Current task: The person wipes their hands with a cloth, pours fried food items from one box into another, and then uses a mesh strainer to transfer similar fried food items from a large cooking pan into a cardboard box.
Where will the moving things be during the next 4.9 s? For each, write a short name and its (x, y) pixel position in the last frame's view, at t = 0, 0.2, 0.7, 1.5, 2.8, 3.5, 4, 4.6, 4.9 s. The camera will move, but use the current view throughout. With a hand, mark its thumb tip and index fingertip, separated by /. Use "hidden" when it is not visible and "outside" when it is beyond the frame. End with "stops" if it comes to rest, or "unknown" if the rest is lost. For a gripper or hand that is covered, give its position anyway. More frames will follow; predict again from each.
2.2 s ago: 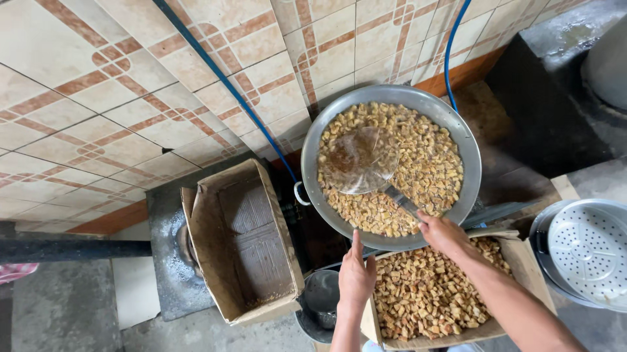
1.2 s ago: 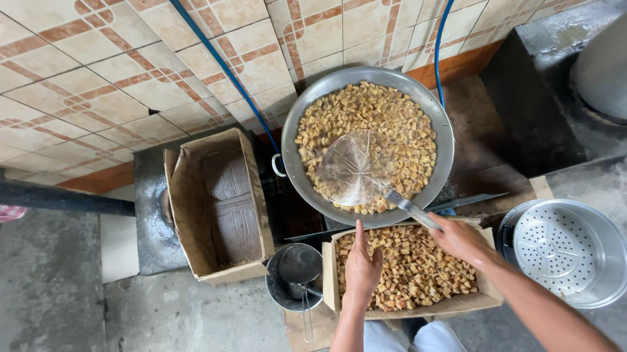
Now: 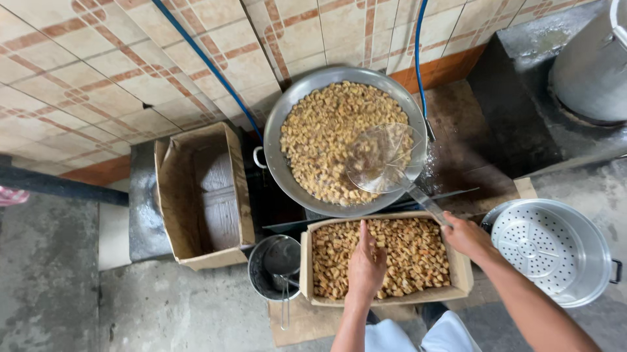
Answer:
large wire mesh skimmer with metal handle: (392, 169) (393, 166) (392, 149) (368, 128) (335, 156) (360, 155) (385, 151) (394, 130) (386, 121)
left hand: (382, 252)/(358, 224) (389, 253)/(361, 227) (411, 254)/(380, 232) (413, 238)/(380, 219) (409, 202)/(382, 195) (432, 196)/(401, 188) (442, 188)/(411, 181) (444, 182)/(417, 173) (447, 183)/(420, 175)
right hand: (449, 228)/(449, 214) (450, 219)/(450, 204) (443, 190)/(442, 178) (416, 161)/(415, 150) (397, 162)/(387, 155) (435, 153)/(421, 145) (470, 141)/(454, 135) (471, 141)/(460, 131) (464, 133)/(457, 124)

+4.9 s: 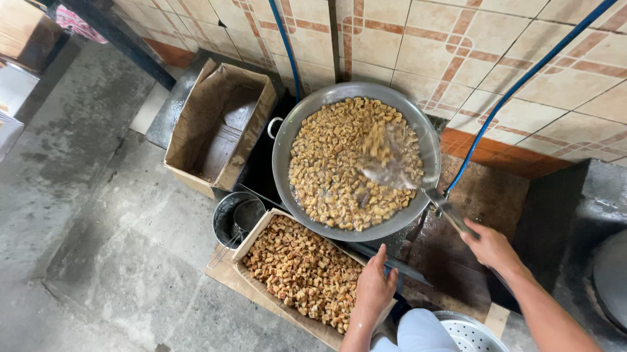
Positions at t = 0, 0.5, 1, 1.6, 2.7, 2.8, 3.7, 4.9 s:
large wire mesh skimmer with metal handle: (404, 171) (387, 140) (348, 146) (342, 167) (379, 200) (376, 197) (403, 168) (340, 157)
left hand: (394, 269)/(380, 243) (390, 268)/(376, 243) (376, 255)/(362, 232) (363, 268)/(348, 245) (377, 267)/(361, 244) (379, 266)/(363, 242) (391, 262)/(381, 241) (361, 278)/(352, 260)
right hand: (462, 235)/(466, 221) (422, 195)/(425, 184) (389, 194)/(391, 184) (390, 208)/(390, 195) (448, 248)/(443, 230) (440, 246)/(436, 229) (450, 231)/(454, 217) (386, 207)/(388, 196)

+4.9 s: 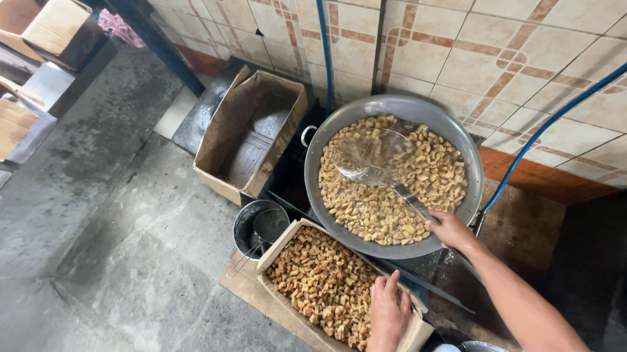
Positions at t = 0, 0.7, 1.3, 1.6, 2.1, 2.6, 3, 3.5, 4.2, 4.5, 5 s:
large wire mesh skimmer with metal handle: (380, 169) (380, 196) (405, 221) (409, 211) (445, 209) (447, 183) (433, 174) (398, 151) (372, 172) (370, 183) (382, 199)
left hand: (406, 293)/(396, 273) (393, 316)/(381, 292) (409, 315)/(392, 290) (413, 310)/(400, 286) (433, 300)/(418, 275) (433, 302)/(421, 275) (415, 304)/(407, 278) (389, 292)/(383, 270) (367, 290)/(360, 266) (367, 294)/(361, 271) (387, 296)/(379, 272)
right hand: (427, 223)/(428, 211) (433, 252)/(433, 235) (473, 277)/(469, 259) (484, 264)/(478, 246) (529, 277)/(525, 257) (493, 259)/(498, 244) (465, 237)/(470, 226) (428, 220)/(433, 210) (416, 233)/(418, 221) (412, 239)/(414, 226) (437, 262)/(437, 246)

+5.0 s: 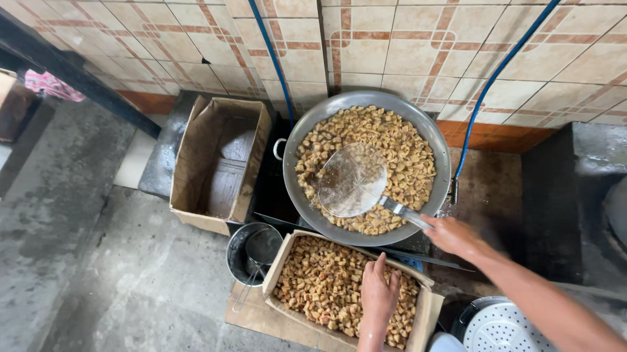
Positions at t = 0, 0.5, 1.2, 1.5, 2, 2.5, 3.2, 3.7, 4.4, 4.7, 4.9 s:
large wire mesh skimmer with metal handle: (364, 189) (384, 195) (422, 190) (420, 177) (409, 149) (385, 140) (359, 158) (355, 186) (372, 196) (395, 206) (398, 204)
left hand: (395, 275)/(382, 255) (421, 267)/(405, 248) (470, 259)/(455, 234) (460, 258)/(447, 235) (427, 229)/(418, 207) (397, 206)/(386, 186) (354, 236)/(340, 220) (369, 255)/(353, 236) (404, 272)/(387, 250) (416, 271)/(398, 248) (427, 271)/(409, 247)
right hand: (429, 231)/(425, 218) (464, 232)/(454, 218) (488, 251)/(482, 233) (484, 245)/(486, 225) (446, 208)/(448, 196) (418, 195)/(420, 186) (412, 207)/(411, 197) (416, 229)/(412, 214) (436, 234)/(430, 220) (468, 246)/(458, 229) (473, 239)/(463, 223)

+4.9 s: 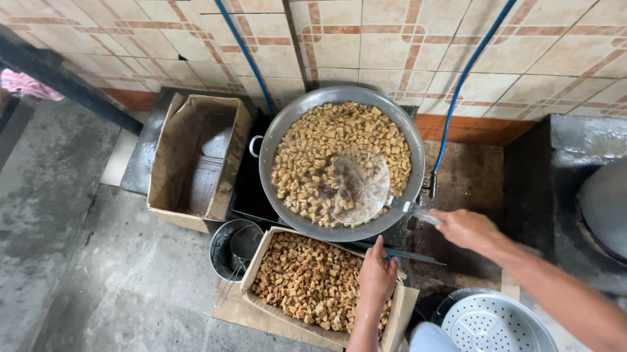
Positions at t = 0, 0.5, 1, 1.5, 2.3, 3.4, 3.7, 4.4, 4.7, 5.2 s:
large wire mesh skimmer with metal handle: (371, 193) (403, 181) (397, 149) (376, 134) (340, 138) (323, 164) (322, 167) (355, 185) (349, 180) (370, 186)
left hand: (393, 258)/(378, 234) (407, 245)/(394, 221) (400, 236)/(389, 213) (384, 206)/(374, 184) (356, 216)/(346, 197) (334, 250)/(316, 232) (339, 252)/(320, 233) (364, 248)/(345, 229) (375, 248)/(356, 229) (380, 250)/(361, 230)
right hand: (440, 227)/(433, 211) (479, 240)/(475, 223) (439, 213)/(442, 199) (410, 192)/(413, 182) (379, 189)/(380, 179) (380, 208)/(376, 195) (376, 207)/(373, 193) (426, 225)/(418, 207) (418, 217)/(411, 203) (447, 226)/(440, 213)

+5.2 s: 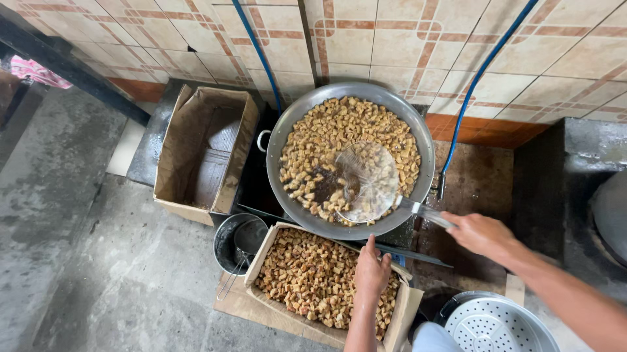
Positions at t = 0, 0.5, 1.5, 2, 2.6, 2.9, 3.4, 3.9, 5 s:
large wire mesh skimmer with metal handle: (378, 190) (405, 182) (384, 135) (357, 134) (342, 158) (340, 170) (351, 183) (378, 189) (401, 152)
left hand: (387, 255)/(368, 234) (388, 250)/(370, 229) (379, 239)/(365, 215) (357, 243)/(345, 222) (348, 249)/(334, 227) (358, 254)/(343, 231) (378, 260)/(362, 237) (392, 259)/(374, 236) (395, 250)/(380, 225)
right hand: (456, 232)/(449, 219) (480, 236)/(475, 217) (417, 193)/(421, 183) (389, 187)/(391, 179) (392, 206)/(392, 195) (389, 213)/(387, 201) (411, 224)/(406, 211) (447, 225)/(440, 212) (437, 212)/(441, 200)

